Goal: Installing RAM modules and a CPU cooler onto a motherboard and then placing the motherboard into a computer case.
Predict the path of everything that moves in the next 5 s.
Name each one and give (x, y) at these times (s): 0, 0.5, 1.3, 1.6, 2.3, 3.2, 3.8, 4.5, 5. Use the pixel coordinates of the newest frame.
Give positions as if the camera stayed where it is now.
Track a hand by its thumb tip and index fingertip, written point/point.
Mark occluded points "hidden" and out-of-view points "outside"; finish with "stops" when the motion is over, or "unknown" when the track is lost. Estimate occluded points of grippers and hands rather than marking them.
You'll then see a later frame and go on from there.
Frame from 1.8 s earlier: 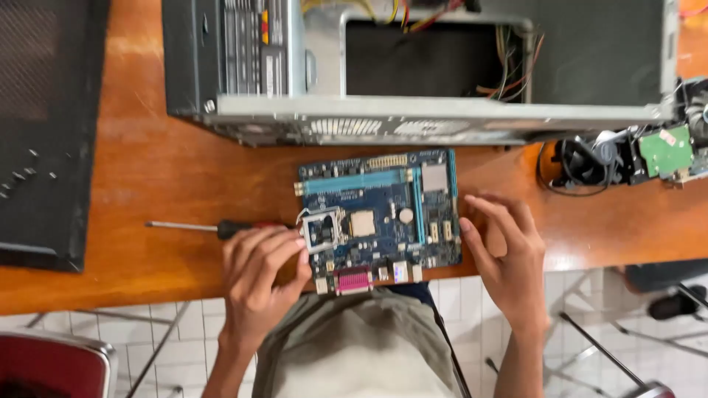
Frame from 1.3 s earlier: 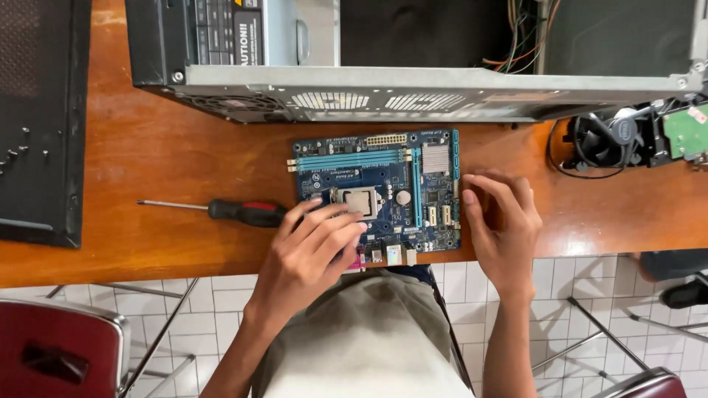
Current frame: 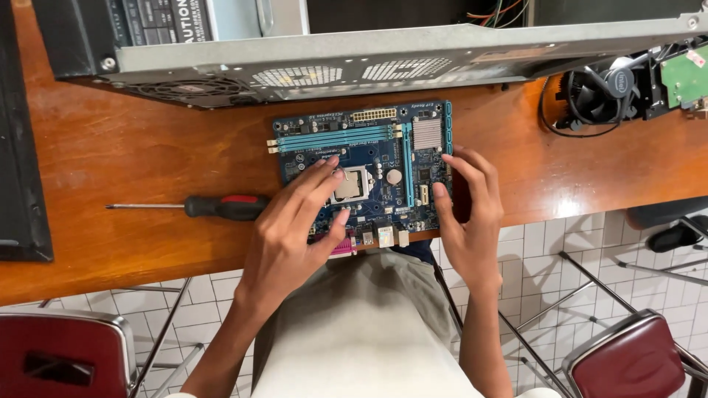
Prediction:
left hand: (343, 208)/(340, 174) (357, 206)/(355, 164) (377, 209)/(362, 151) (384, 211)/(362, 148) (384, 208)/(358, 147) (346, 211)/(351, 171) (309, 187)/(299, 169) (298, 188)/(300, 183) (279, 201)/(281, 193)
right hand: (440, 184)/(445, 158) (441, 190)/(435, 164) (445, 192)/(435, 161) (446, 196)/(431, 162) (448, 196)/(430, 163) (510, 189)/(507, 160) outside outside outside

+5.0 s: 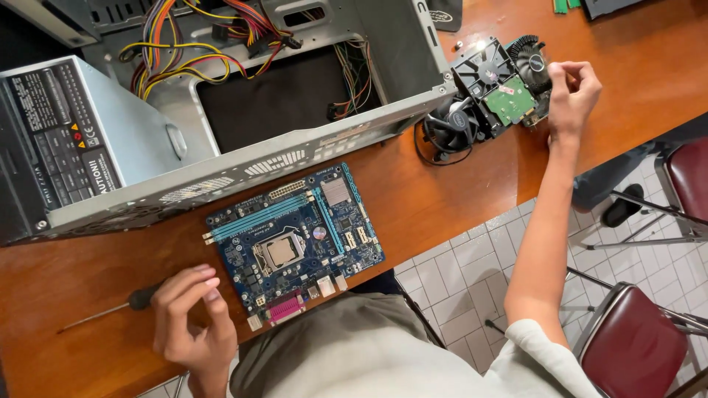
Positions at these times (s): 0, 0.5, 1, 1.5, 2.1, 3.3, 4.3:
green RAM stick: (574, 3) (574, 3) (574, 3) (574, 3) (574, 3) (574, 3) outside
left hand: (211, 288)/(214, 281) (184, 313)/(189, 310) (193, 313)/(198, 310) (185, 313)/(191, 310) (186, 312)/(187, 309) (188, 314)/(189, 312) (199, 318)/(199, 315)
right hand: (555, 64)/(556, 70) (546, 67)/(560, 67) outside outside outside outside outside

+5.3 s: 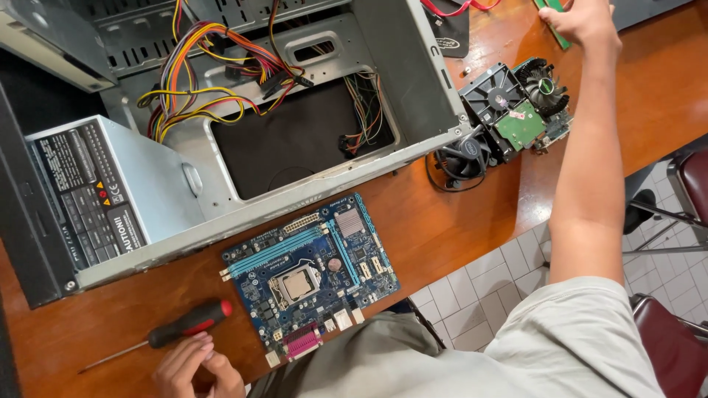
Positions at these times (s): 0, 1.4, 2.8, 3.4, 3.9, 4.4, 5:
green RAM stick: (556, 6) (554, 19) (603, 238) (225, 308) (223, 292) (228, 289) (240, 286)
green RAM stick: (552, 21) (529, 42) stops
left hand: (207, 349)/(204, 345) (206, 349)/(211, 346) (209, 355)/(217, 349) (221, 305)/(199, 291) (207, 295)/(210, 285) (210, 292)/(213, 287) (219, 291)/(224, 285)
right hand: (543, 13)/(565, 19) (547, 14)/(557, 12) (646, 262)/(592, 203) (303, 252)/(287, 257) (283, 249)/(274, 254) (288, 245)/(276, 250) (296, 248)/(274, 241)

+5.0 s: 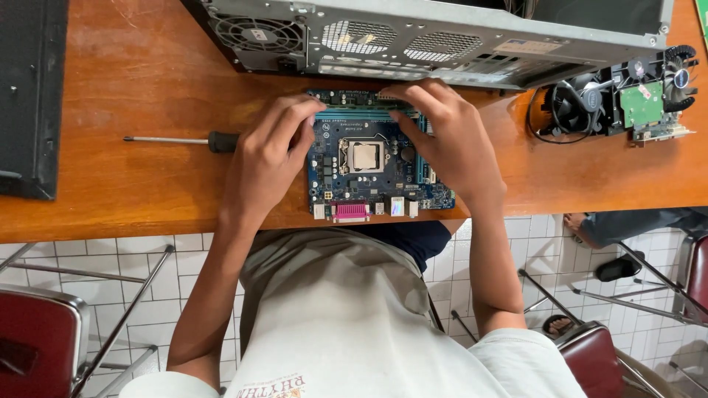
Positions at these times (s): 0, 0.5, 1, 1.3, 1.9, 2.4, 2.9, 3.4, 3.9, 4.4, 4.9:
blue motherboard: (381, 155) (385, 153) (385, 150) (389, 152) (385, 148) (388, 154) (388, 154) (386, 144) stops
green RAM stick: (358, 106) (365, 106) (369, 105) (370, 106) (364, 104) (365, 110) (365, 108) (365, 96) (364, 93) (371, 91) (399, 137)
left hand: (312, 116)/(324, 109) (316, 128)/(327, 106) (343, 137)/(337, 97) (374, 155)/(335, 98) (385, 167)/(351, 99) (378, 178)/(350, 106) (324, 117)/(327, 82) (316, 104)/(319, 85) (316, 96)/(313, 73) (318, 101)/(301, 82) (346, 149)/(312, 119)
right hand: (396, 113)/(383, 93) (417, 131)/(412, 100) (421, 132)/(414, 97) (421, 141)/(410, 100) (418, 138)/(400, 98) (416, 147)/(399, 104) (408, 112)/(405, 104) (413, 95)/(409, 94) (416, 95)/(406, 91) (421, 85)/(413, 76) (450, 120)/(440, 105)

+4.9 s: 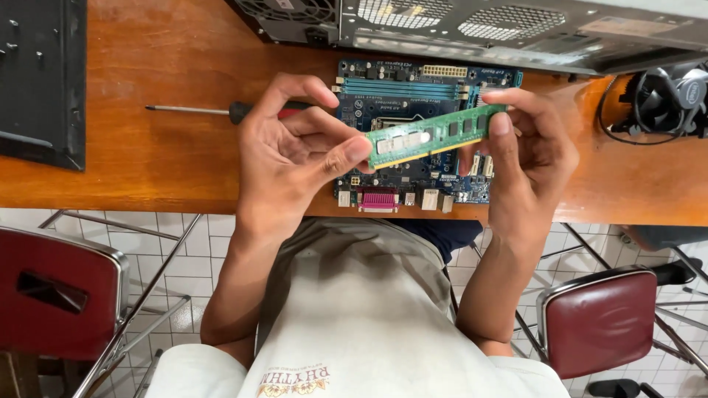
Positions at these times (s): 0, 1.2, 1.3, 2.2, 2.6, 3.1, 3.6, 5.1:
green RAM stick: (434, 136) (453, 181) (452, 186) (458, 187) (456, 188) (486, 284) (385, 76) (403, 85)
left hand: (368, 147)/(332, 109) (389, 231)/(349, 164) (390, 236)/(347, 168) (387, 234)/(348, 170) (373, 184)/(335, 162) (414, 213)/(401, 193) (332, 107)/(328, 64) (325, 108)/(347, 72)
right hand: (498, 118)/(488, 97) (513, 160)/(503, 145) (513, 164)/(500, 148) (529, 178)/(520, 164) (528, 214)/(533, 198) (497, 263)/(481, 250) (426, 92)/(422, 88) (465, 88)/(469, 62)

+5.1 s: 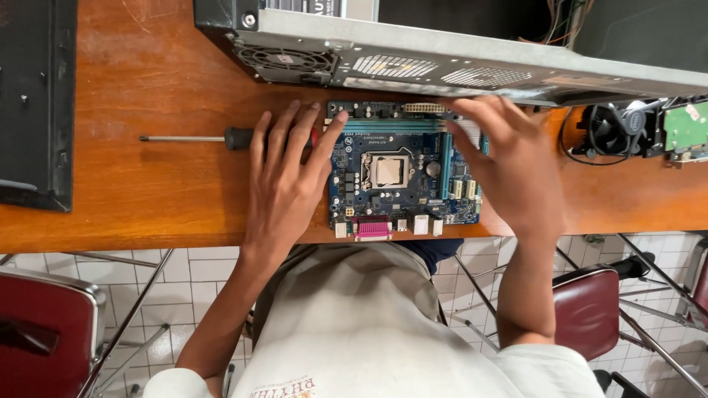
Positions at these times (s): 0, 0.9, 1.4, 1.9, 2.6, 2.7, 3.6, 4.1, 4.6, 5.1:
left hand: (318, 143)/(342, 113) (443, 188)/(417, 117) (436, 173)/(434, 121) (427, 173)/(433, 118) (403, 168)/(387, 112) (399, 170)/(384, 113) (394, 182)/(398, 132) (408, 219)/(404, 177) (407, 221)/(401, 174) (392, 219)/(396, 180)
right hand: (448, 124)/(451, 102) (438, 151)/(447, 118) (449, 158)/(447, 123) (438, 160)/(446, 120) (411, 158)/(394, 116) (408, 158)/(393, 118) (522, 164)/(535, 133) (494, 180)/(501, 148) (487, 161)/(491, 142) (476, 162)/(486, 143)

